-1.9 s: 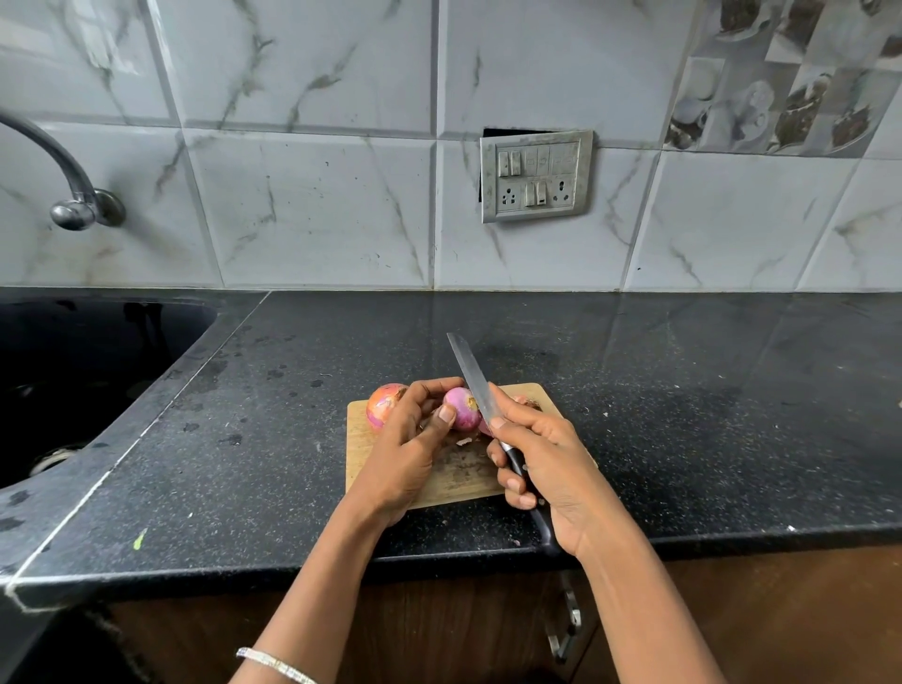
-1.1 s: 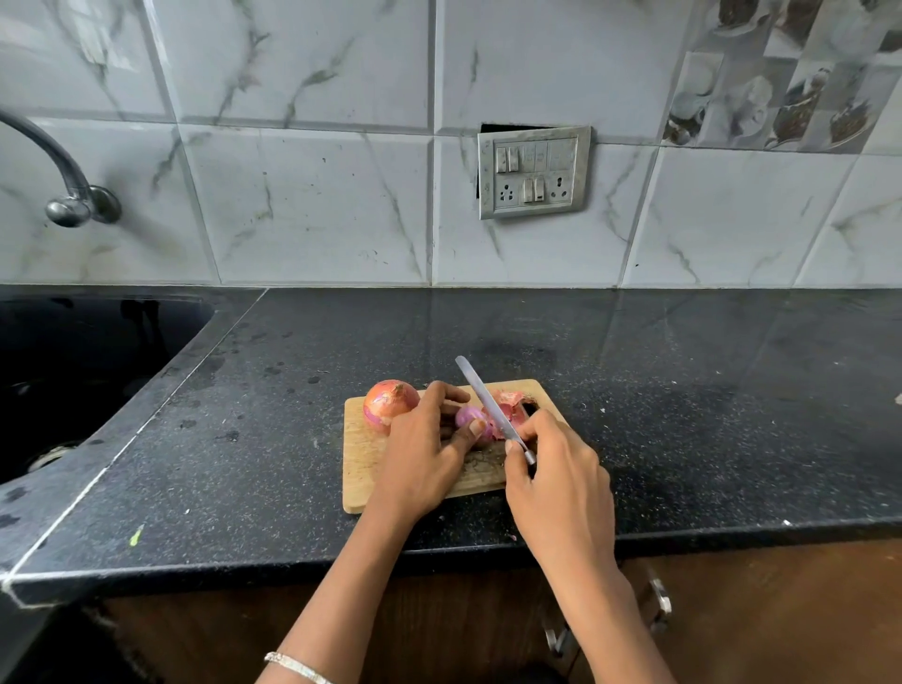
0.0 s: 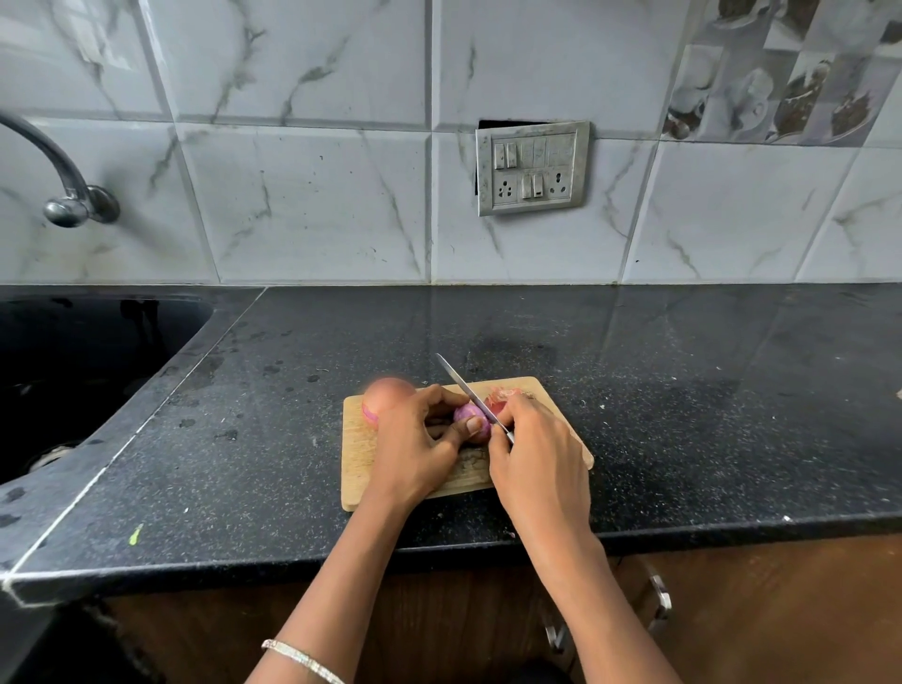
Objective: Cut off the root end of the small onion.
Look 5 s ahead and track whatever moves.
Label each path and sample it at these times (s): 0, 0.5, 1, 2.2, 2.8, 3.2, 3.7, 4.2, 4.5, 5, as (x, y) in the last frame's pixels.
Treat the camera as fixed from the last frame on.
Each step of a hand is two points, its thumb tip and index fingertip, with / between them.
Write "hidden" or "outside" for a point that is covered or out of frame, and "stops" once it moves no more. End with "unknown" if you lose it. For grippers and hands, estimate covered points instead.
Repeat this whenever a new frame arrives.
black-handled kitchen knife: (492, 417) (491, 415) (492, 415) (488, 420) (494, 416) (521, 401) (511, 395) (506, 391) (513, 389) (501, 435)
small purple onion: (472, 422) (473, 422) (475, 423) (471, 420) (470, 417) (463, 408) (467, 412) (468, 417) (466, 408) (457, 403)
left hand: (471, 420)/(467, 404) (474, 421)/(472, 404) (479, 424)/(473, 404) (488, 436)/(465, 411) (482, 436)/(456, 403) (476, 424)/(461, 389) (480, 432)/(462, 398) (479, 433)/(463, 402) (466, 407)/(470, 387) (444, 395)/(458, 385)
right hand: (499, 418)/(501, 419) (499, 417)/(501, 413) (502, 415)/(504, 406) (497, 445)/(503, 422) (497, 424)/(499, 416) (479, 402)/(485, 400) (480, 402)/(485, 405) (498, 403)/(499, 409) (487, 392)/(482, 399) (496, 419)/(483, 386)

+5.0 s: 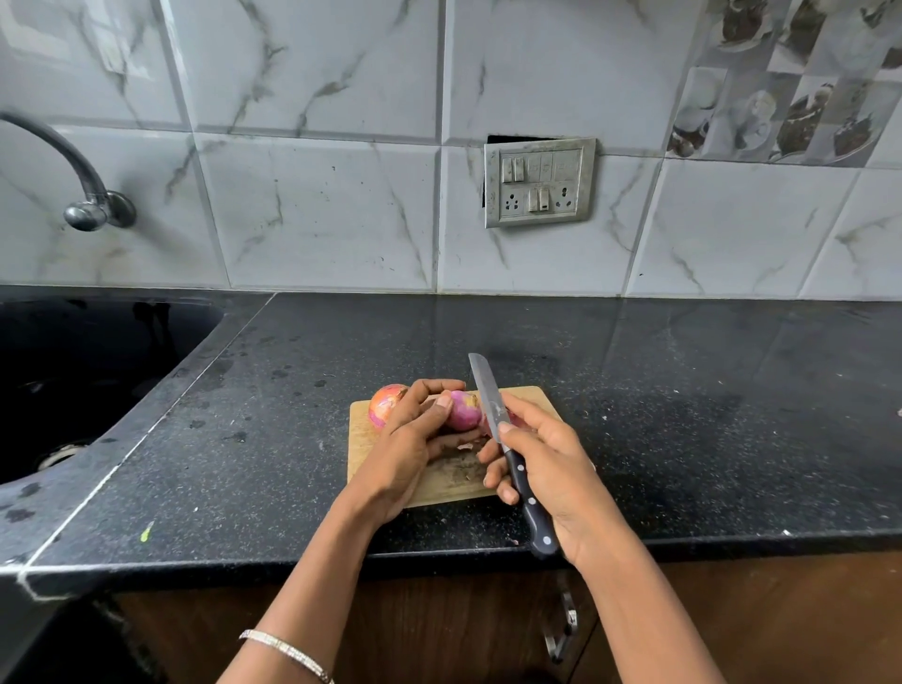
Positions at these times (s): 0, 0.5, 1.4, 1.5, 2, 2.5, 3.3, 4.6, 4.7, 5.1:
black-handled kitchen knife: (505, 443) (500, 445) (489, 454) (491, 457) (484, 448) (485, 432) (539, 394) (520, 401) (516, 406) (524, 398)
small purple onion: (462, 410) (459, 411) (457, 414) (459, 415) (459, 418) (460, 414) (490, 404) (472, 399) stops
left hand: (449, 403)/(464, 393) (471, 427)/(461, 391) (465, 438)/(455, 404) (468, 440)/(456, 406) (461, 444)/(452, 410) (462, 439)/(452, 406) (501, 430)/(493, 374) (489, 422)/(468, 382) (488, 421)/(470, 379) (490, 415)/(478, 373)
right hand: (500, 427)/(488, 394) (491, 426)/(474, 405) (482, 442)/(468, 446) (483, 444)/(468, 449) (477, 427)/(462, 433) (479, 425)/(479, 382) (498, 387)/(507, 388) (490, 411)/(495, 406) (491, 417)/(496, 413) (488, 402)/(497, 392)

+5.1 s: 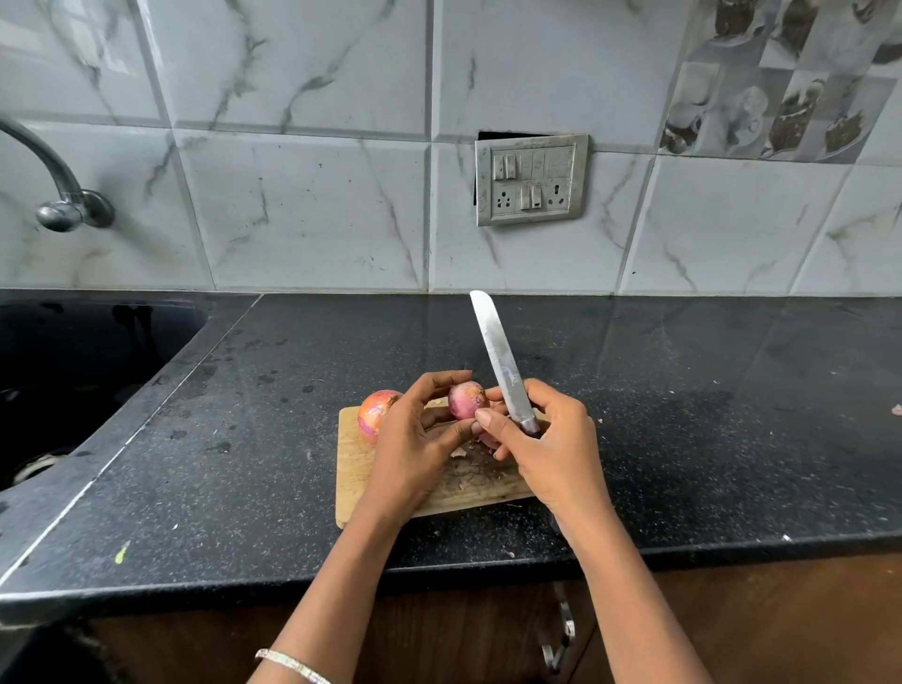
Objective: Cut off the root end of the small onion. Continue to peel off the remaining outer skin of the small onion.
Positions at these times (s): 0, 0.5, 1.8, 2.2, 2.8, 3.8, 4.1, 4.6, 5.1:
black-handled kitchen knife: (519, 405) (542, 410) (506, 385) stops
small purple onion: (468, 401) (469, 408) (485, 413) (483, 404) (483, 412) (478, 410) stops
left hand: (484, 422)/(471, 379) (487, 423)/(469, 389) (501, 436)/(481, 388) (500, 423)/(484, 385) (507, 445)/(471, 395) (494, 437)/(478, 394) (495, 440)/(472, 400) (492, 436)/(469, 396) (502, 443)/(467, 401)
right hand: (482, 409)/(491, 399) (541, 409)/(544, 397) (506, 413)/(500, 403) (503, 411)/(503, 399) (511, 406)/(507, 402) (498, 406)/(494, 397) (499, 413)/(493, 401) (498, 413)/(492, 398) (508, 410)/(510, 408)

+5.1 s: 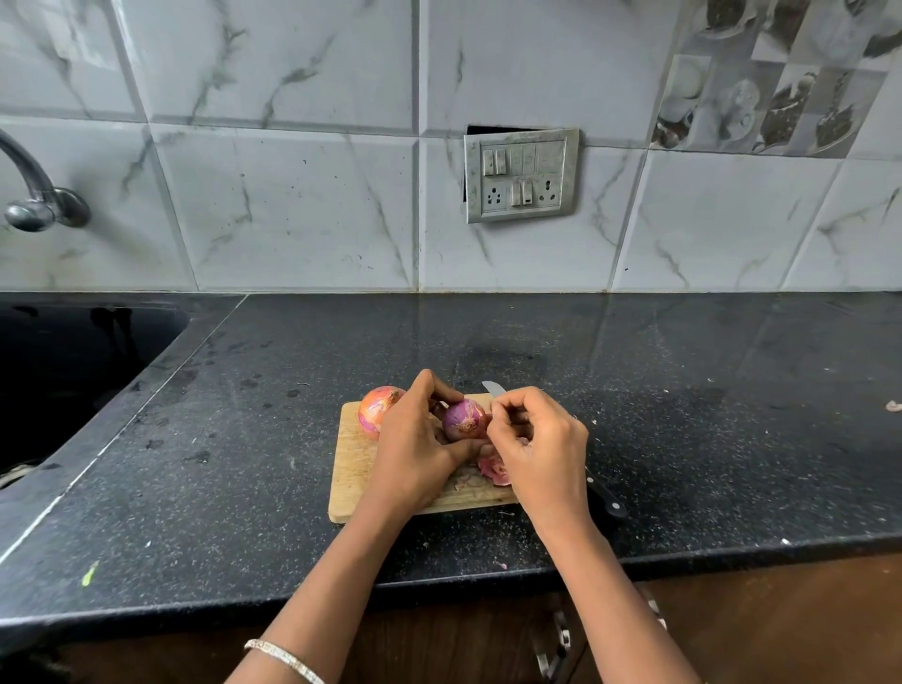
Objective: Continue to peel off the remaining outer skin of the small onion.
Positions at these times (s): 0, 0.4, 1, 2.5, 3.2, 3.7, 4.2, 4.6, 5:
left hand: (493, 448)/(456, 405) (482, 441)/(457, 407) (486, 443)/(458, 407) (486, 443)/(456, 406) (490, 440)/(460, 401) (495, 435)/(480, 381) (471, 440)/(471, 393) (466, 446)/(463, 408) (462, 438)/(464, 410)
right hand: (499, 413)/(501, 411) (485, 410)/(485, 407) (482, 404)/(486, 408) (483, 406)/(485, 415) (514, 396)/(513, 403) (508, 405)/(502, 405) (482, 406)/(479, 398) (483, 412)/(479, 405) (484, 418)/(480, 415)

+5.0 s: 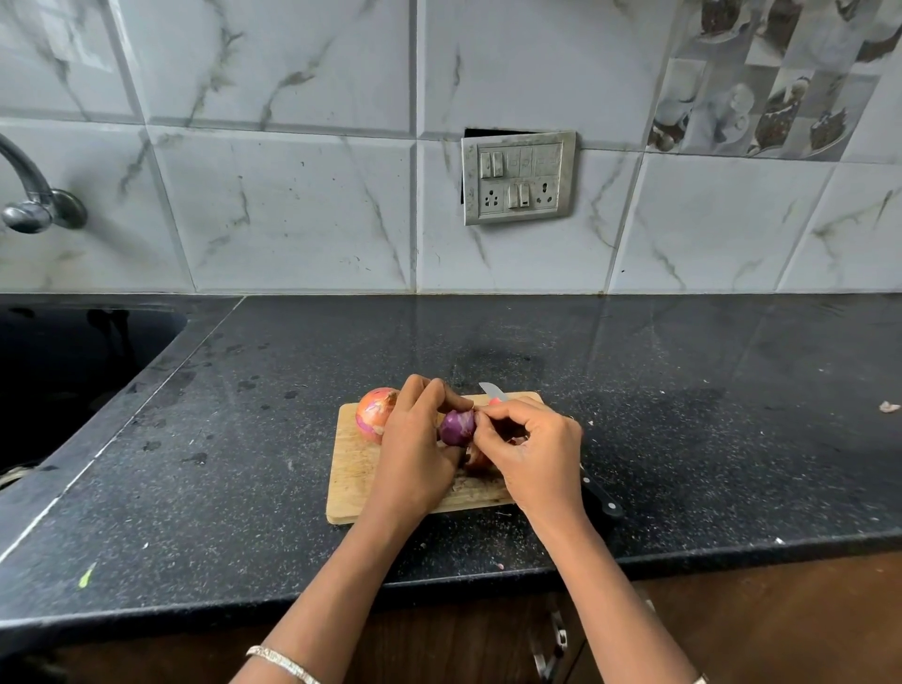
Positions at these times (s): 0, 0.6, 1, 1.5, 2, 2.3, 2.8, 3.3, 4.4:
left hand: (459, 439)/(462, 411) (461, 444)/(462, 412) (456, 442)/(459, 412) (453, 443)/(459, 417) (483, 442)/(459, 404) (489, 438)/(463, 388) (497, 432)/(465, 389) (478, 418)/(473, 389) (476, 436)/(475, 397)
right hand: (481, 419)/(477, 416) (483, 420)/(480, 412) (482, 418)/(479, 414) (479, 419)/(483, 424) (493, 417)/(497, 416) (500, 408)/(504, 408) (504, 415)/(509, 375) (487, 409)/(476, 390) (490, 413)/(487, 419)

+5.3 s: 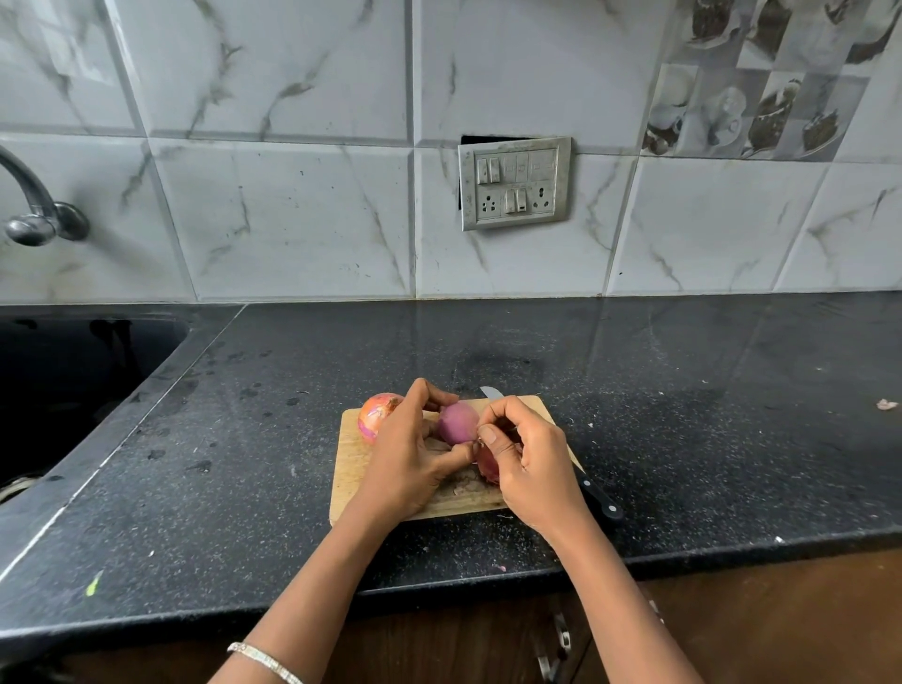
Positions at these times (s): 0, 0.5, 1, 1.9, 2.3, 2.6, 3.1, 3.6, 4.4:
left hand: (476, 448)/(450, 410) (477, 441)/(462, 397) (477, 443)/(463, 396) (477, 430)/(483, 405) (468, 420)/(482, 405) (464, 415)/(485, 416) (448, 412)/(464, 447) (441, 406)/(461, 441) (443, 388)/(465, 401)
right hand: (484, 423)/(480, 431) (510, 414)/(505, 403) (475, 421)/(482, 415) (483, 417)/(484, 417) (482, 423)/(479, 420) (475, 425)/(473, 426) (467, 432)/(466, 433) (478, 427)/(476, 426) (464, 430)/(471, 423)

